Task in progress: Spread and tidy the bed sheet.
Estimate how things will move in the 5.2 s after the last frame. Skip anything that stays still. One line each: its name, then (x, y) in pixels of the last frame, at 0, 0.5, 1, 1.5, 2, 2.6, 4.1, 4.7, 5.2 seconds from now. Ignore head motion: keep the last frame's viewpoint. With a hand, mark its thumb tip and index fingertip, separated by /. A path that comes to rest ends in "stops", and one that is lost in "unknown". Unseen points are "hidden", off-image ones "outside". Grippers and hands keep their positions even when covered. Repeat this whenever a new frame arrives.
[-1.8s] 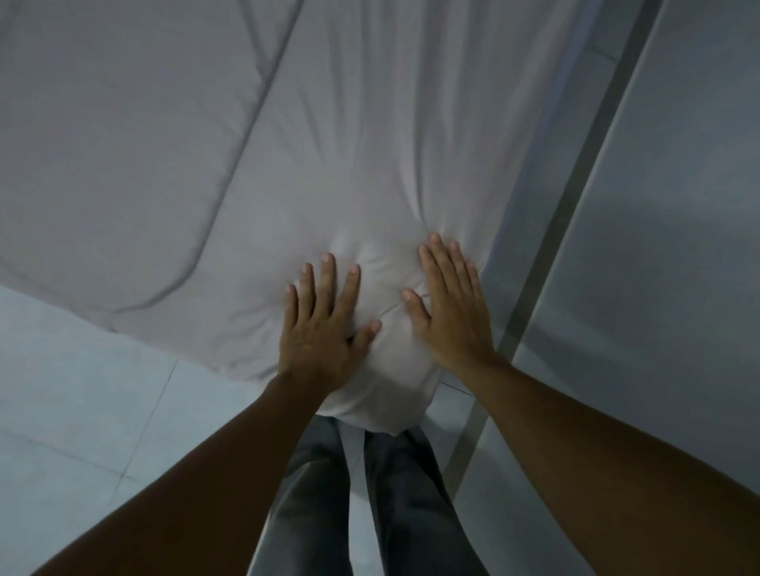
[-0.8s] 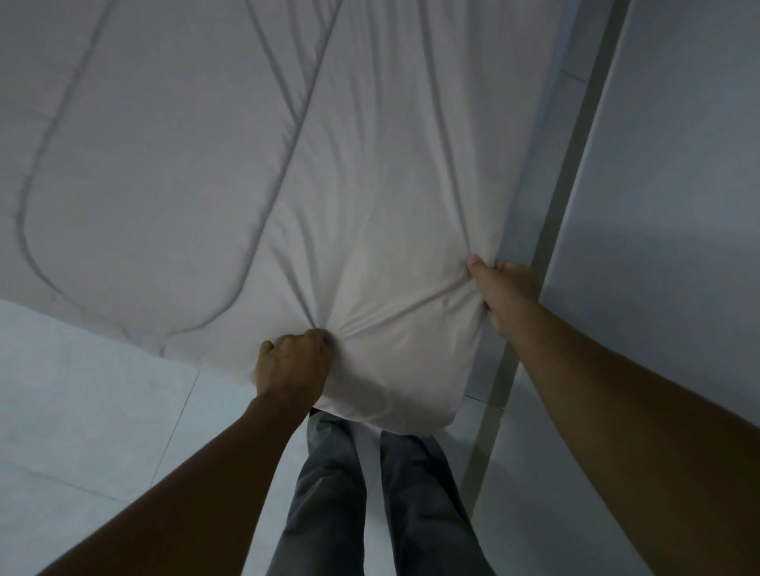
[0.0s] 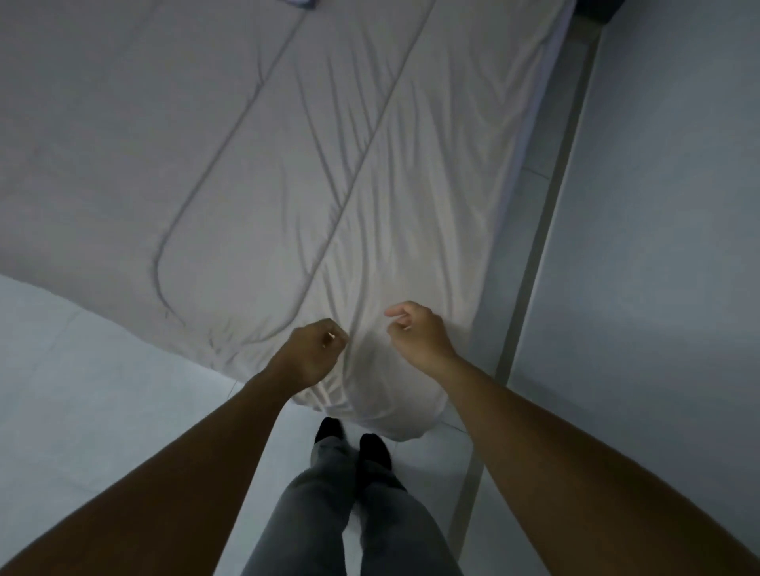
beige quilted bed sheet: (261, 154) (261, 154) (261, 154) (261, 154) (261, 154) (261, 154) outside (11, 103) (31, 102)
left hand: (340, 338)/(344, 344) (107, 259)/(125, 266) outside outside outside outside outside outside outside
right hand: (399, 326)/(387, 316) (194, 246)/(187, 238) outside outside outside outside outside outside outside

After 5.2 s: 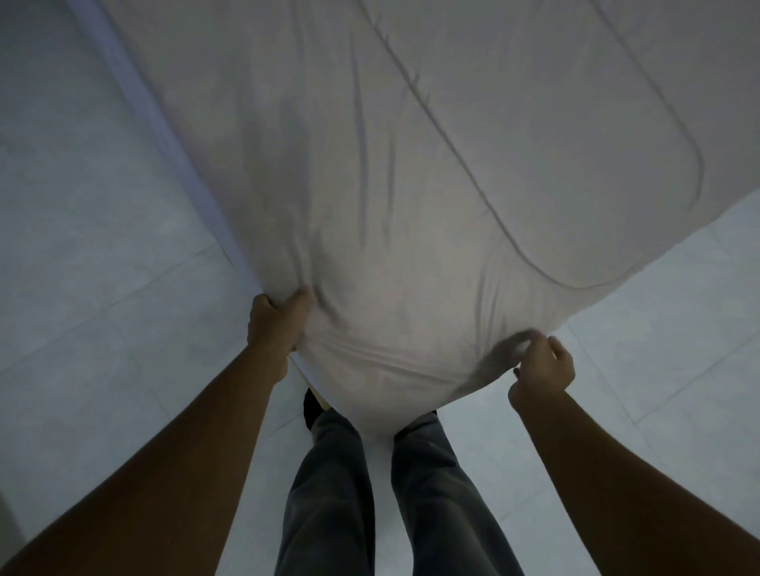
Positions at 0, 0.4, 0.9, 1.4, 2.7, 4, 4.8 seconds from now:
beige quilted bed sheet: (439, 154) (451, 135) outside outside outside outside outside
left hand: (309, 286)/(279, 296) (293, 302)/(272, 307) (221, 273)/(229, 264) outside outside outside outside
right hand: (527, 334)/(536, 337) (536, 326)/(545, 324) (389, 304)/(377, 291) outside outside outside outside

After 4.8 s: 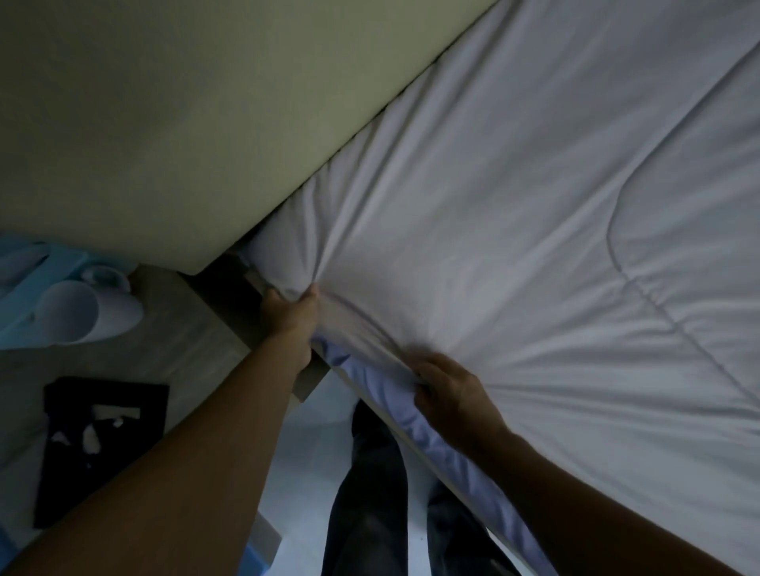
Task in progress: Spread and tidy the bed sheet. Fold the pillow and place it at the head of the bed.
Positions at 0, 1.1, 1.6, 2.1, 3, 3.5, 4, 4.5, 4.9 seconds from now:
beige quilted bed sheet: (558, 249) (591, 299) (681, 351) outside stops
left hand: (316, 283)/(279, 285) (433, 447)/(435, 386) (461, 424)/(453, 412) outside outside outside outside outside outside
right hand: (427, 385)/(416, 373) (533, 524)/(532, 489) (550, 522)/(534, 502) outside outside outside outside outside outside

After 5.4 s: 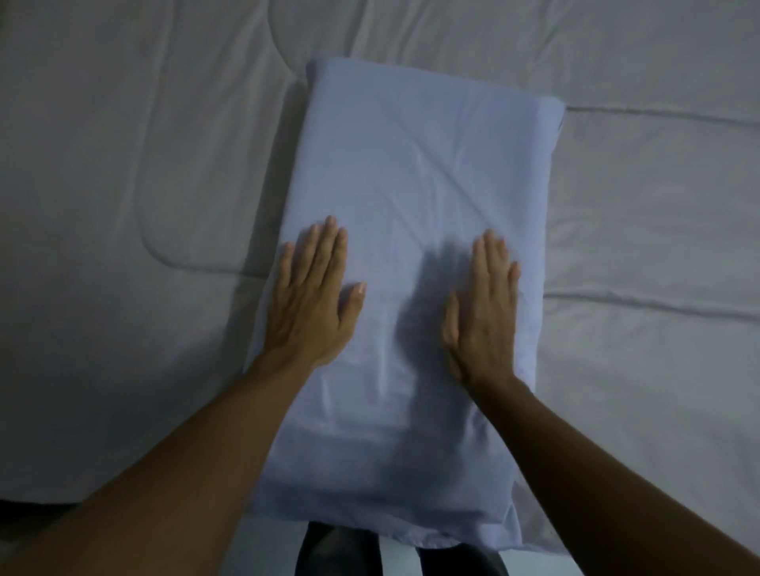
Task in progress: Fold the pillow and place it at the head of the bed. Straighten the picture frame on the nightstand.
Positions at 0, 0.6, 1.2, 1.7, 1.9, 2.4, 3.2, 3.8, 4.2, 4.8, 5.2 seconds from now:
lavender pillow: (410, 291) (410, 291) (410, 291) (410, 291) (405, 292) (403, 312) (97, 326) outside outside outside outside
left hand: (356, 283)/(335, 232) (376, 184)/(379, 140) (334, 147)/(310, 106) (306, 292)/(260, 254) (292, 265)/(289, 283) (314, 291)/(327, 308) outside outside outside outside outside
right hand: (458, 288)/(485, 244) (433, 183)/(452, 141) (525, 159)/(560, 159) (512, 329)/(551, 318) (509, 323)/(508, 334) (496, 321)/(506, 328) (128, 365)/(196, 339) outside outside/(45, 292) outside outside

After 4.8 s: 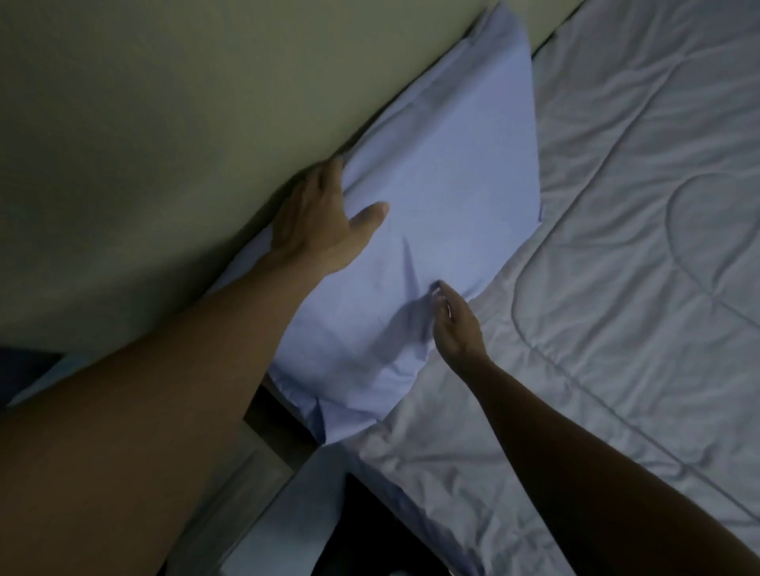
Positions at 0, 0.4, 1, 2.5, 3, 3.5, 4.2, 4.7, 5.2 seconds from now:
lavender pillow: (410, 232) (256, 362) stops
black-backed picture frame: (131, 492) (131, 492) (131, 492) (131, 492) (130, 501) (125, 509) (75, 530) (109, 514) (102, 524)
left hand: (384, 204)/(335, 161) (237, 355)/(222, 308) outside/(81, 554) outside outside outside outside outside outside
right hand: (442, 296)/(440, 286) (392, 339)/(381, 322) (163, 525)/(161, 497) (176, 531)/(133, 532) (180, 522)/(142, 488) (173, 532)/(149, 494) (129, 571)/(104, 533) (139, 532)/(122, 501) (140, 539)/(133, 511)

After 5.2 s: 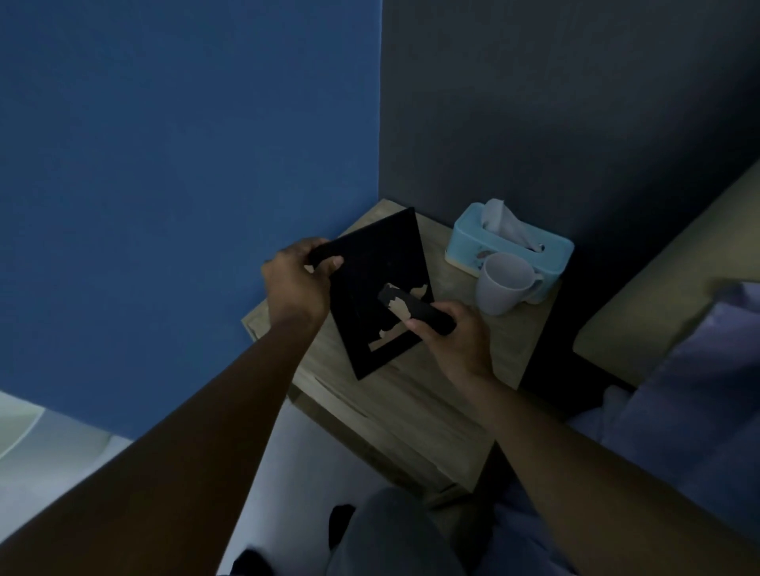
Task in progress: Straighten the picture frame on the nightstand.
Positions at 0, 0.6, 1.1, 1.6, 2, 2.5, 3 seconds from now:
black-backed picture frame: (374, 291) (369, 273) (378, 255) (387, 248) (383, 264) (404, 251) (398, 257)
left hand: (337, 253)/(326, 239) (335, 240)/(323, 230) (354, 236)/(348, 235) (408, 224)/(380, 216) (323, 246)/(318, 235) (347, 246)/(341, 240) (341, 256)/(336, 246)
right hand: (410, 320)/(427, 308) (415, 321)/(431, 284) (372, 337)/(390, 297) (413, 307)/(410, 305) (441, 298)/(431, 285) (453, 282)/(456, 263) (445, 286)/(444, 271)

